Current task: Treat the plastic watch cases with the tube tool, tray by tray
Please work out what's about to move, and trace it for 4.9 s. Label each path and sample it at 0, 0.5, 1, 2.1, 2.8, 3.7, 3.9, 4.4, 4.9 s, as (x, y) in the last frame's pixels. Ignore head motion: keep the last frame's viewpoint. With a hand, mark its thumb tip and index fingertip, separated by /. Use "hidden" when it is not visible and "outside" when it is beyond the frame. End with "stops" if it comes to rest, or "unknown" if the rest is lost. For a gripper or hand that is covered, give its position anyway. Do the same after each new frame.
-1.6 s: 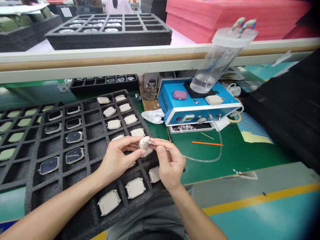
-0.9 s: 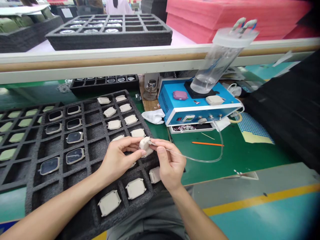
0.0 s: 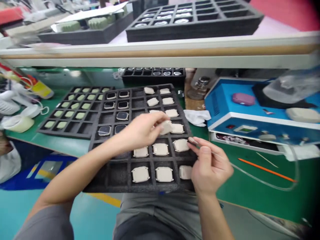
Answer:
clear tube tool with metal tip: (198, 145) (195, 147) (198, 144) (197, 139) (197, 138) (206, 136) stops
beige plastic watch case: (166, 127) (139, 128) stops
beige plastic watch case: (121, 129) (119, 132) (172, 128) (185, 129) (185, 130) (187, 126) stops
left hand: (162, 130)/(171, 124) (121, 133)/(126, 130) (171, 130)/(171, 126) (190, 137)/(178, 128) (190, 142)/(178, 130) (191, 135)/(176, 125) (187, 132)/(176, 124) (183, 131)/(174, 123) (187, 131)/(177, 123)
right hand: (204, 146)/(200, 142) (202, 147)/(198, 143) (206, 146)/(199, 142) (204, 143)/(199, 140) (204, 143)/(199, 138) (205, 137)/(198, 132) stops

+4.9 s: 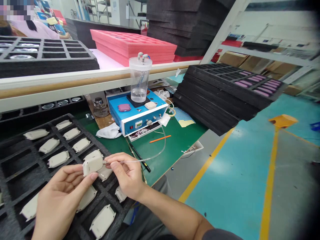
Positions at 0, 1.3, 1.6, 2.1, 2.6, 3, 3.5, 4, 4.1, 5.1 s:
clear tube tool with metal tip: (113, 163) (112, 177) (112, 178) (113, 178) (112, 176) (113, 170) stops
beige plastic watch case: (93, 165) (19, 185) (27, 185) (42, 186) (39, 186) stops
beige plastic watch case: hidden hidden hidden hidden (26, 193) (102, 173) stops
left hand: (98, 169)/(87, 167) (12, 201)/(6, 181) (14, 195)/(12, 182) (18, 201)/(24, 191) (15, 200)/(27, 188) (103, 178)/(104, 168) stops
right hand: (112, 164)/(106, 162) (115, 175)/(113, 174) (115, 175)/(113, 174) (115, 175)/(114, 173) (114, 174)/(112, 174) (118, 171)/(112, 172) (116, 171)/(110, 172) (116, 171)/(110, 171) (116, 172)/(110, 172) (114, 170)/(107, 171)

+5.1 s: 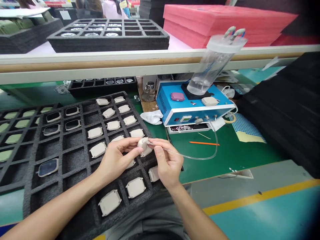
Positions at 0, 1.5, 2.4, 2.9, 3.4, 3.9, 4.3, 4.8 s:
clear tube tool with metal tip: (156, 145) (155, 146) (151, 153) (151, 152) (151, 153) (150, 153) (150, 154) (153, 150)
beige plastic watch case: (143, 144) (143, 144) (90, 121) (94, 121) stops
beige plastic watch case: (73, 125) (73, 125) hidden hidden hidden hidden (73, 130) (129, 136)
left hand: (145, 148)/(148, 140) (144, 149)/(148, 142) (85, 121)/(93, 117) (100, 111)/(100, 102) (85, 115)/(85, 107) (109, 108)/(110, 103) (77, 126)/(78, 120) (126, 140)/(129, 135)
right hand: (157, 147)/(151, 145) (156, 147)/(150, 144) (156, 152)/(152, 151) (154, 152)/(151, 150) (154, 152)/(151, 151) (153, 151)/(150, 149) (153, 153)/(150, 151) (157, 150)/(154, 148)

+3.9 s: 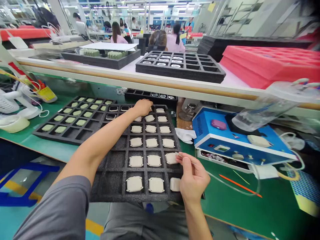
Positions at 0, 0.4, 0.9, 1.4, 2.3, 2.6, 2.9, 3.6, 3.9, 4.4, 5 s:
clear tube tool with metal tip: (182, 158) (181, 158) (186, 157) (188, 153) stops
beige plastic watch case: hidden (124, 118) (170, 136) (176, 142) (178, 144) stops
left hand: (153, 111)/(154, 107) (129, 116)/(130, 112) (167, 138)/(169, 136) (178, 147)/(170, 139) (181, 151)/(174, 141) stops
right hand: (186, 158)/(182, 156) (185, 158)/(181, 156) (191, 158)/(187, 155) (193, 157)/(189, 154) (191, 156)/(187, 154) (192, 156)/(188, 154) stops

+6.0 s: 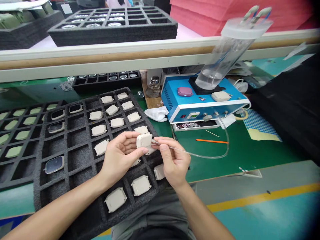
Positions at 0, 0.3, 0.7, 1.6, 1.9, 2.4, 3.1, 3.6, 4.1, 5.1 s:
clear tube tool with metal tip: (158, 143) (158, 143) (156, 146) (156, 153) (155, 153) (159, 146) (156, 144) stops
beige plastic watch case: (144, 141) (143, 142) (142, 143) (93, 108) stops
beige plastic watch case: (75, 109) (75, 109) (75, 109) (71, 115) (72, 116) (143, 141) stops
left hand: (151, 150)/(142, 138) (151, 150)/(142, 136) (153, 154)/(145, 135) (82, 115)/(81, 112) (82, 115)/(79, 112) (142, 143)/(144, 132) (149, 145)/(142, 130) stops
right hand: (162, 145)/(157, 144) (162, 145)/(156, 144) (161, 147)/(155, 145) (160, 152)/(156, 150) (159, 154)/(157, 150) (165, 148)/(158, 145) (162, 147)/(155, 145) stops

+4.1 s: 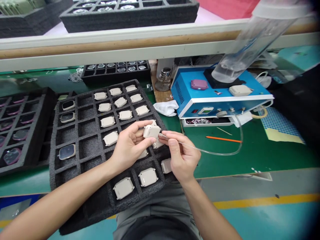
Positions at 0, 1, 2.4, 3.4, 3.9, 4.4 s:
clear tube tool with metal tip: (166, 137) (166, 136) (167, 135) (165, 146) (166, 147) (166, 149)
beige plastic watch case: (152, 132) (152, 131) (152, 130) (103, 208) (104, 210) (98, 206)
beige plastic watch case: (67, 151) (67, 151) (67, 151) (67, 151) (67, 151) (75, 157)
left hand: (160, 139)/(153, 124) (160, 138)/(153, 123) (159, 137)/(152, 123) (110, 217)/(100, 191) (100, 224)/(108, 208) (73, 170)/(78, 159)
right hand: (171, 140)/(165, 137) (170, 138)/(163, 136) (169, 138)/(163, 135) (170, 146)/(167, 142) (170, 147)/(167, 144) (170, 147)/(167, 144)

